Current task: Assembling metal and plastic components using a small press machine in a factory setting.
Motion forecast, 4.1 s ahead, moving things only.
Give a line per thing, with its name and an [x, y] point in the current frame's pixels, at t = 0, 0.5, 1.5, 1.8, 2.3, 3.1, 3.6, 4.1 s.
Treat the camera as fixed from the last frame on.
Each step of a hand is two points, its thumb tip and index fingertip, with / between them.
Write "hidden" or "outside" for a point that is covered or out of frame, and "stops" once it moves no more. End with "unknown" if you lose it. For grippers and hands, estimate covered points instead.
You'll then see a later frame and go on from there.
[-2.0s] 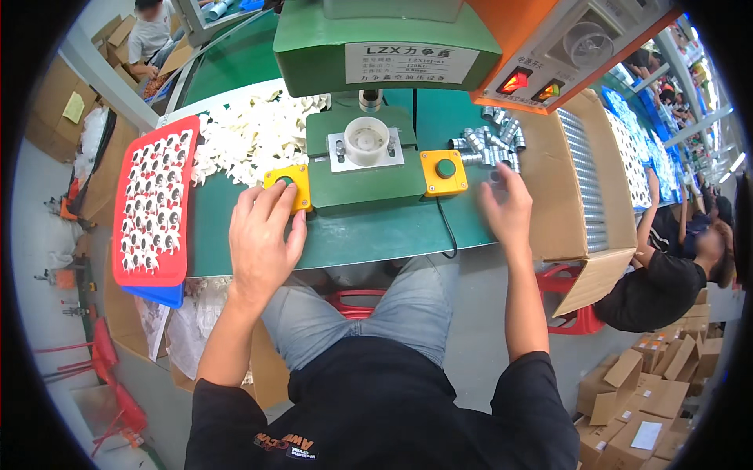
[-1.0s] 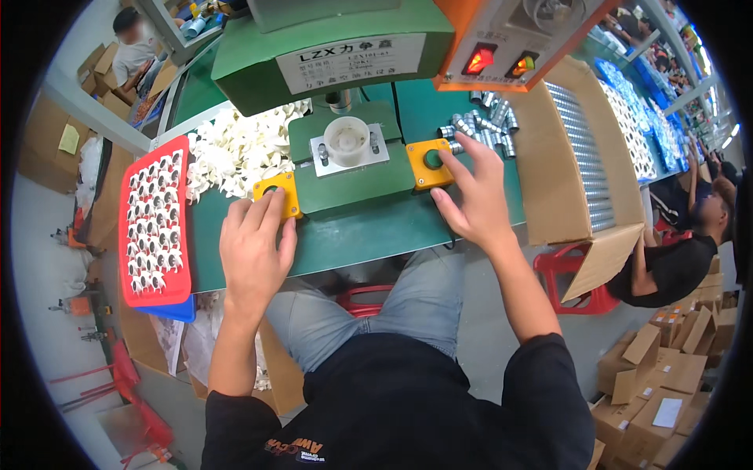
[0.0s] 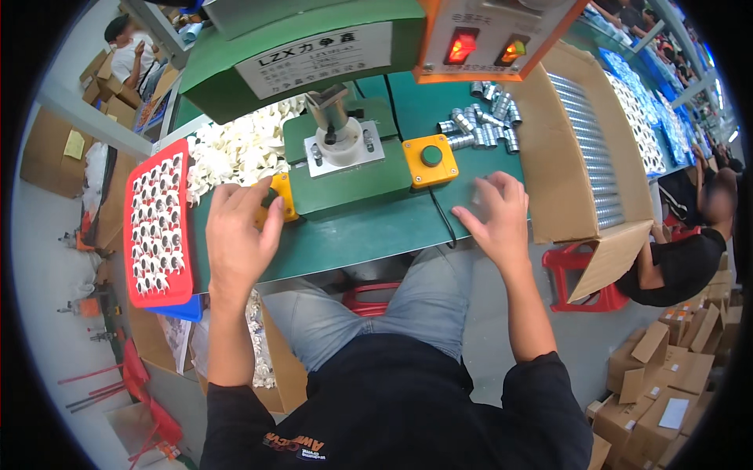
ribbed metal sleeve: [480, 195] [486, 179] [489, 172] [489, 174] [490, 173] hidden hidden hidden
left hand: [275, 203]/[268, 181] [252, 158]/[239, 142] [332, 152]/[331, 145] [330, 155]/[328, 149] [321, 158]/[319, 155] [271, 224]/[271, 190] [278, 226]/[285, 182] [282, 210]/[278, 182]
right hand: [461, 210]/[480, 180] [476, 197]/[486, 175] [480, 182]/[494, 159] [480, 182]/[493, 161] [481, 182]/[492, 162] [423, 192]/[437, 150] [425, 184]/[437, 157] [464, 124]/[470, 108]

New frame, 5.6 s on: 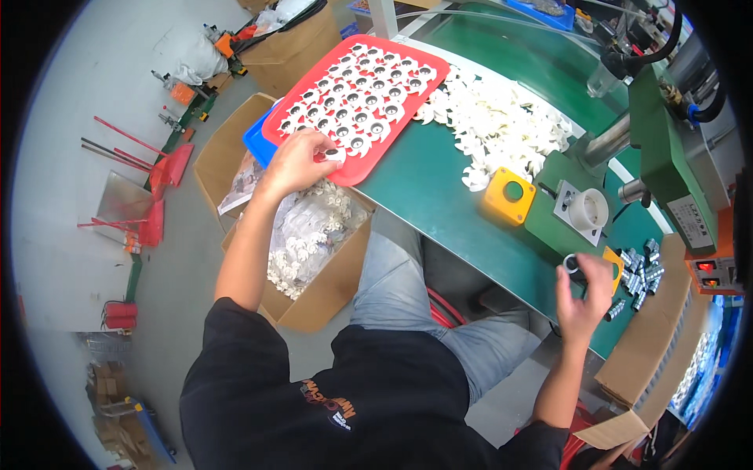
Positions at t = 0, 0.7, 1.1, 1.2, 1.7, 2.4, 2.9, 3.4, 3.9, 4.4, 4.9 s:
metal sleeve: [572, 264] [535, 276] [536, 277] [536, 277] [536, 277] [536, 277] [536, 277] [536, 277] [536, 277] [535, 276] [570, 291]
white plastic impeller: hidden [481, 155] [474, 145] [505, 167] [603, 212] [601, 211] [599, 208] [595, 210] [595, 210] [595, 210] hidden
left hand: [337, 166]/[329, 145] [471, 155]/[484, 147] [454, 150]/[453, 141] [486, 160]/[489, 151] [580, 211]/[588, 207] [586, 200]/[591, 191] [588, 195]/[581, 189] [511, 198]/[515, 184] [494, 211]/[534, 188] [498, 195]/[531, 172] [619, 213]/[614, 169]
right hand: [564, 270]/[579, 259] [524, 298]/[538, 279] [543, 319]/[562, 299] [549, 316]/[570, 299] [563, 319]/[587, 306] [574, 313]/[594, 302] [583, 312]/[600, 302] [589, 286]/[611, 275] [590, 283]/[611, 273] [518, 281]/[540, 272] [557, 292]/[572, 286]

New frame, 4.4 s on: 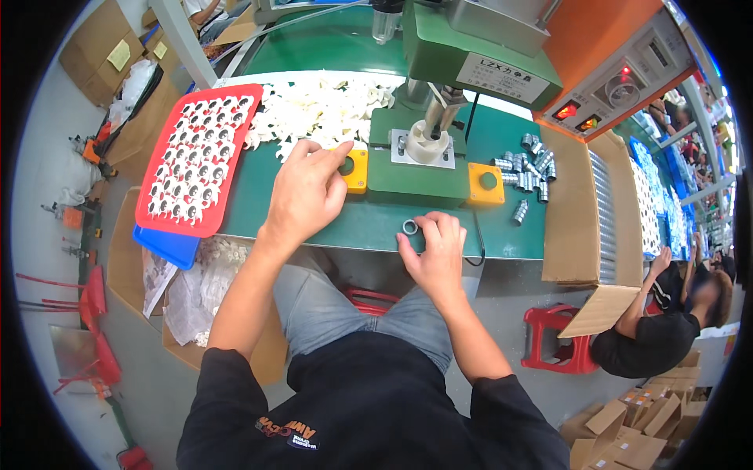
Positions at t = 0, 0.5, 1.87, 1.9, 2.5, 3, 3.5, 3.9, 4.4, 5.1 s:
metal sleeve: [411, 227] [449, 221] [403, 232] [403, 231] [383, 229] stops
white plastic impeller: [428, 139] hidden [213, 215] stops
newspaper sheet: [186, 303] [186, 303] [186, 303] [186, 303] [186, 303] [174, 307] [172, 331] [206, 368] [229, 338] [229, 317]
left hand: [331, 177]/[349, 141] [452, 128]/[429, 94] [217, 218]/[209, 209] [218, 219]/[210, 209] [236, 301]/[239, 303] [181, 313]/[170, 310] [191, 333]/[190, 329] [254, 377]/[252, 376] [208, 328]/[204, 327] [264, 310]/[257, 310]
right hand: [403, 240]/[417, 221] [443, 229]/[453, 216] [402, 243]/[406, 219] [403, 242]/[407, 218] [368, 280]/[366, 262] [276, 298]/[274, 288] [255, 310]/[249, 296] [268, 368]/[246, 354] [286, 309]/[280, 287] [259, 284]/[255, 268]

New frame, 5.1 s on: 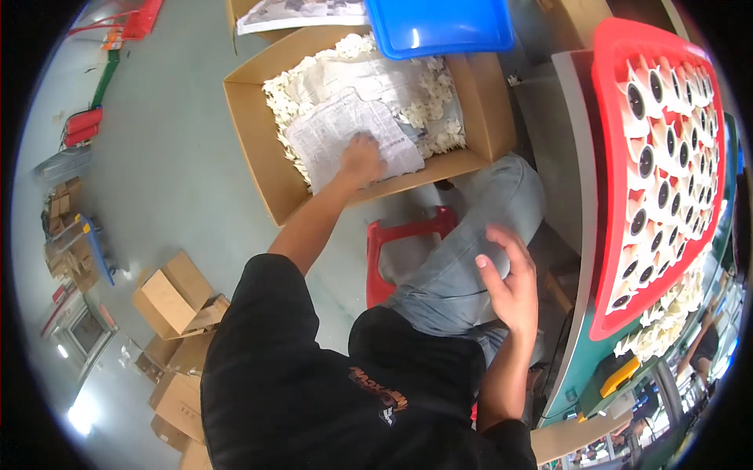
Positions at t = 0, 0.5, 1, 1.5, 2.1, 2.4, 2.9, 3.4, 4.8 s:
newspaper sheet: [347, 139] [312, 130] stops
torn newspaper scrap: hidden hidden hidden [383, 156] [419, 165] [412, 160] [423, 181] [416, 182] outside
left hand: [382, 159]/[371, 144] [372, 149]/[363, 142] [354, 151]/[353, 148] [379, 182]/[382, 176] [400, 132]/[405, 141] [413, 142]/[412, 154] [413, 145]/[411, 154] [404, 144]/[402, 140] outside
right hand: [478, 261]/[491, 232] [489, 241]/[494, 212] [486, 233]/[473, 209] [383, 158]/[400, 158] [422, 175]/[428, 182] [417, 166]/[415, 168] [417, 216]/[419, 205] [406, 191]/[415, 179] outside

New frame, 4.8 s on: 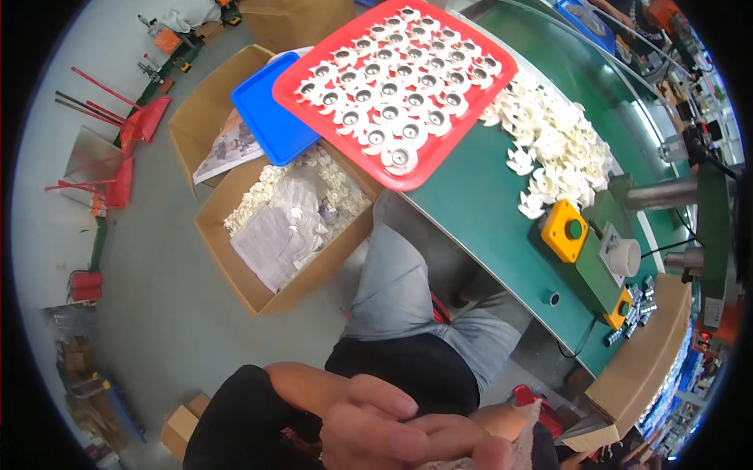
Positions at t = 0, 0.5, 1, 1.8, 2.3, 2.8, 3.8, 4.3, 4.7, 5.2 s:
torn newspaper scrap: [518, 444] [495, 349] [514, 335] [521, 461] [510, 453] [521, 448] [538, 444] [531, 442] stops
left hand: outside [465, 367]/[484, 344] [465, 327]/[468, 299] [512, 457]/outside [439, 465]/outside [447, 460]/outside [500, 460]/[477, 468] [488, 466]/outside [498, 458]/outside [477, 460]/outside
right hand: outside outside/[482, 288] [544, 391]/[556, 289] outside outside outside outside/[633, 443] outside/[616, 462] outside/[610, 465] outside/[617, 456]

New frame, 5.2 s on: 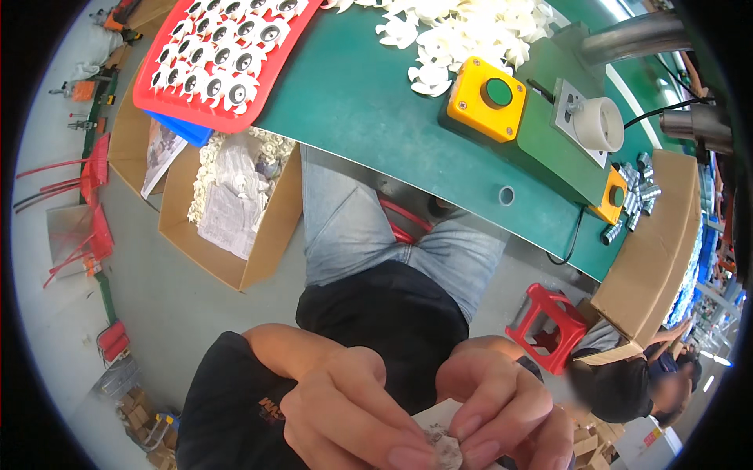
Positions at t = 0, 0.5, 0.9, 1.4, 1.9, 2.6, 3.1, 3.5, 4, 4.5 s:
torn newspaper scrap: [442, 435] [440, 432] [435, 433] [425, 428] [426, 422] [425, 337] [403, 230] [399, 209] [406, 212] [386, 224]
left hand: [380, 448]/outside [403, 438]/outside [387, 454]/outside [389, 448]/outside [333, 441]/[318, 460] [410, 355]/[410, 355] [395, 250]/[401, 218] [393, 215]/[393, 204] [364, 191]/[364, 179] [349, 183]/[348, 171]
right hand: outside outside outside outside outside [401, 348]/[424, 326] [407, 226]/[403, 218] [396, 219]/[395, 213] [407, 204]/[408, 191] [384, 229]/[380, 222]

